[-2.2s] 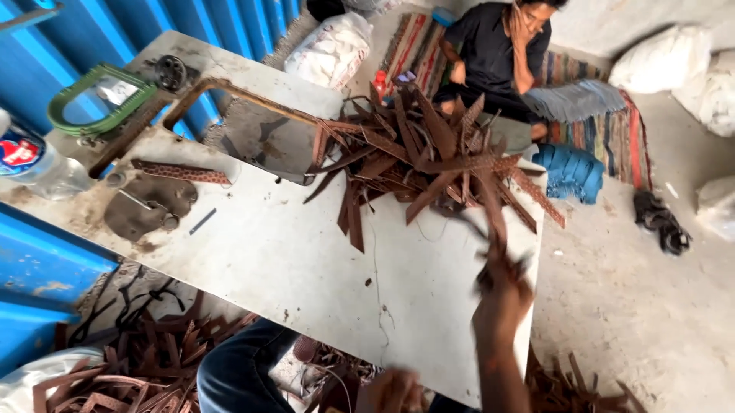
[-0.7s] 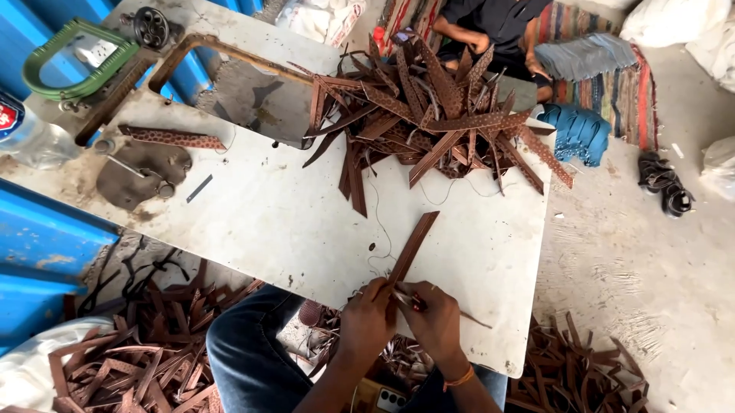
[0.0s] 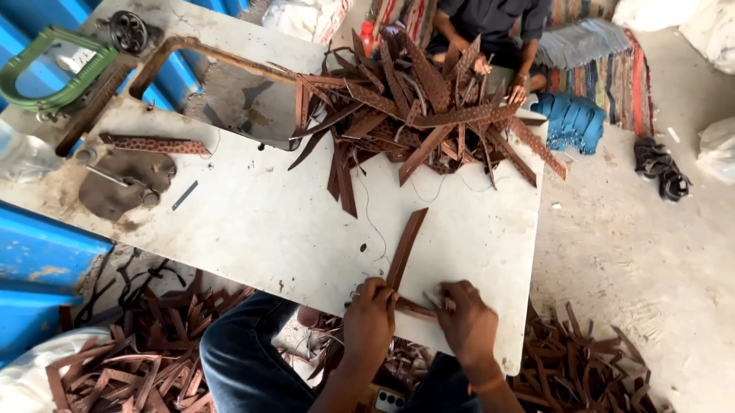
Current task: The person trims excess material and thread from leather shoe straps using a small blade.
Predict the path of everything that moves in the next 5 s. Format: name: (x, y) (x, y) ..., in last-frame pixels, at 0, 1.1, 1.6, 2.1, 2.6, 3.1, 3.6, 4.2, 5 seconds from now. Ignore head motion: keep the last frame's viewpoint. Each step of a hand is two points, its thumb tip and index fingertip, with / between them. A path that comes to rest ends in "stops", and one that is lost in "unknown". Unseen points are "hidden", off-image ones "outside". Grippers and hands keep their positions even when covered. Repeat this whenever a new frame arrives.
small metal thread snips: (436, 301) (398, 301) stops
left hand: (394, 295)/(388, 294) (383, 301)/(386, 294) (383, 304)/(388, 294) (380, 293)/(383, 289) (387, 295)/(387, 292) (380, 290)/(386, 286) (383, 291)/(388, 288) (380, 294)/(382, 294) (377, 294)/(376, 294)
right hand: (439, 298)/(441, 283) (411, 306)/(412, 297) (410, 306)/(411, 297) (412, 299)/(411, 293) (405, 299)/(407, 293) (410, 296)/(411, 290) (407, 301)/(410, 296) stops

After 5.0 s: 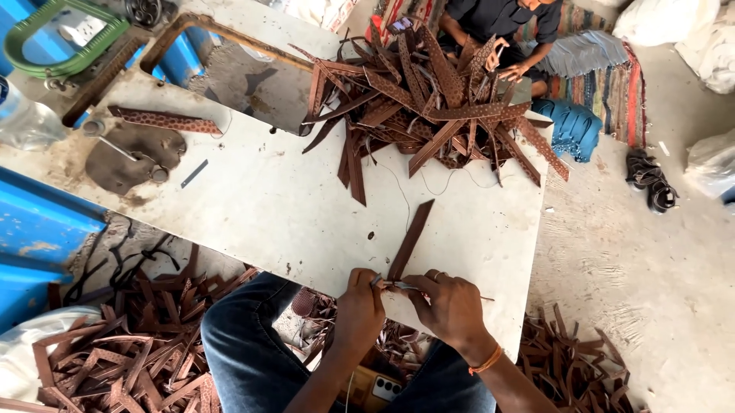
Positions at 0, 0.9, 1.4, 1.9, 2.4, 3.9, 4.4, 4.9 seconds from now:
small metal thread snips: (402, 285) (405, 286) (404, 287) (398, 285) (400, 284) (418, 276) (498, 290) (495, 239)
brown V-shaped leather strap: (405, 251) (407, 254) (404, 252) (401, 249) (393, 247) (392, 247) (495, 259) hidden
left hand: (378, 282)/(377, 283) (377, 281)/(378, 284) (377, 285)/(377, 285) (376, 285)/(376, 284) (374, 282)/(375, 284) (373, 289)/(375, 287) (269, 305)/(283, 308) (364, 312)/(373, 317)
right hand: (406, 288)/(409, 283) (409, 289)/(408, 284) (408, 291)/(411, 285) (406, 289)/(411, 286) (405, 288)/(409, 283) (407, 280)/(410, 270) (482, 286)/(486, 278) (391, 201)/(406, 176)

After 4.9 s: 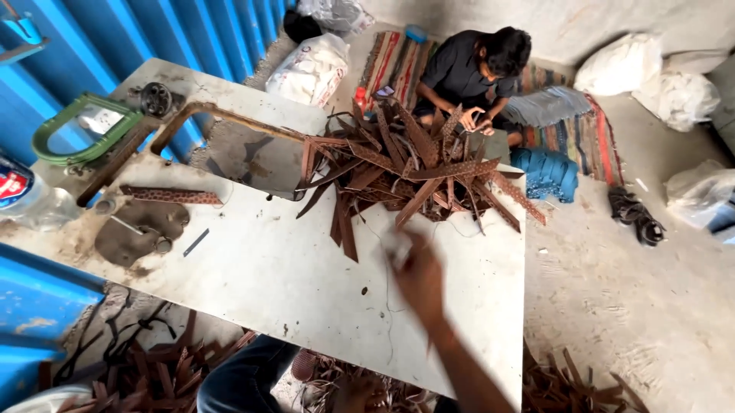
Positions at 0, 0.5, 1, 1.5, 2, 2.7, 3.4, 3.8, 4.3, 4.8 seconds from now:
small metal thread snips: (482, 285) (466, 224) (376, 320) (414, 335) (413, 332) (419, 341) (408, 336) (405, 336) (405, 335) (411, 339)
brown V-shaped leather strap: (443, 171) (447, 206) (414, 329) (404, 313) (404, 299) (400, 301) (405, 301) (408, 303) stops
right hand: (381, 257)/(393, 233) (446, 218)/(444, 203) (393, 329)/(391, 316) (432, 340)/(425, 330) (397, 335)/(397, 329) (408, 355)/(413, 331) (418, 342)/(413, 332) stops

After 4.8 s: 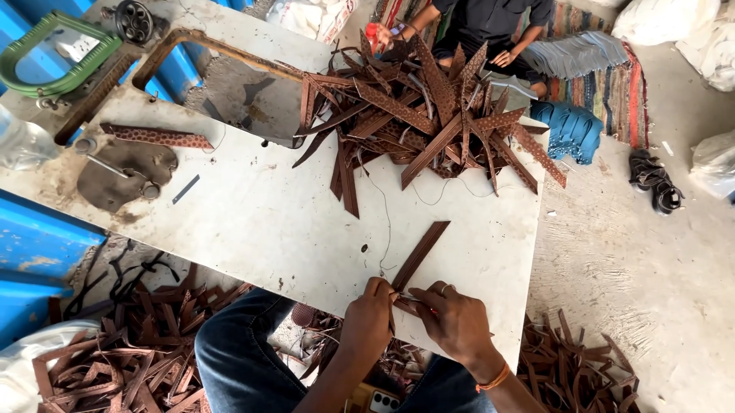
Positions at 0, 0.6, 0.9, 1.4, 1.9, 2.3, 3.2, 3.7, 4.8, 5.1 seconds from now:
small metal thread snips: (410, 299) (405, 296) (405, 296) (405, 302) (402, 297) (399, 299) (392, 297) (402, 297) stops
left hand: (393, 300)/(386, 295) (389, 309)/(388, 295) (390, 296)/(384, 297) (391, 303)/(386, 297) (377, 293)/(377, 291) (380, 296)/(378, 291) (374, 289)/(376, 288) (380, 302)/(374, 301) (370, 287)/(372, 287) (371, 291)/(371, 291)

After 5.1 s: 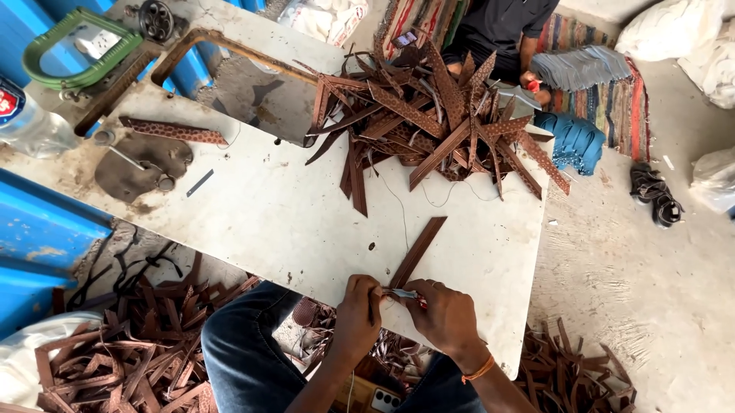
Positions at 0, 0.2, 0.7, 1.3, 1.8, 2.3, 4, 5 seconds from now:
small metal thread snips: (403, 294) (397, 290) (418, 311) hidden hidden (447, 252) (424, 295) hidden
brown V-shaped leather strap: (410, 262) (406, 258) (442, 278) (291, 357) hidden hidden hidden hidden
brown V-shaped leather strap: (440, 154) (440, 154) (440, 154) (440, 154) (456, 155) (424, 258) (419, 256) hidden
right hand: (406, 299)/(407, 289) (401, 295)/(402, 287) (411, 313)/(405, 308) (338, 325)/(325, 310) (480, 147)/(488, 139) (442, 258)/(434, 260) (421, 299)/(432, 289) (441, 145)/(457, 137)

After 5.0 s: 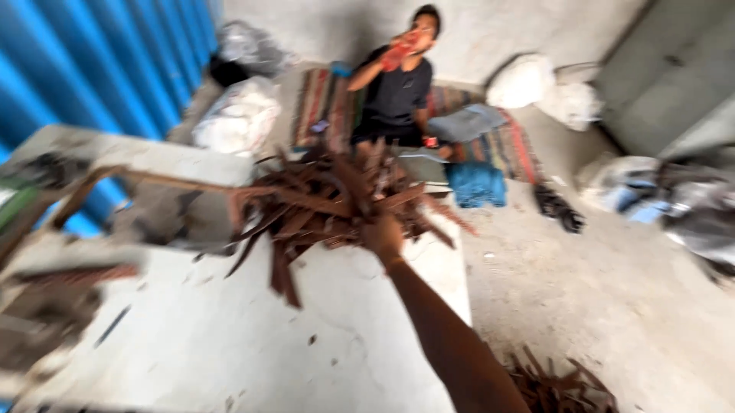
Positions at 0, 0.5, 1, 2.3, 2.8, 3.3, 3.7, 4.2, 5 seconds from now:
small metal thread snips: hidden hidden (392, 361) (400, 372) (385, 386) (387, 388) (376, 381) stops
brown patterned leather strap: (396, 200) (357, 303) (371, 348) (349, 370) (354, 349) (359, 346) stops
right hand: (359, 221)/(373, 209) (332, 296)/(326, 287) (376, 374)/(368, 363) (393, 373)/(397, 361) (372, 387)/(372, 384) (378, 401)/(389, 377) (384, 388)/(384, 375) (385, 387)/(385, 375) (385, 377)/(384, 370)

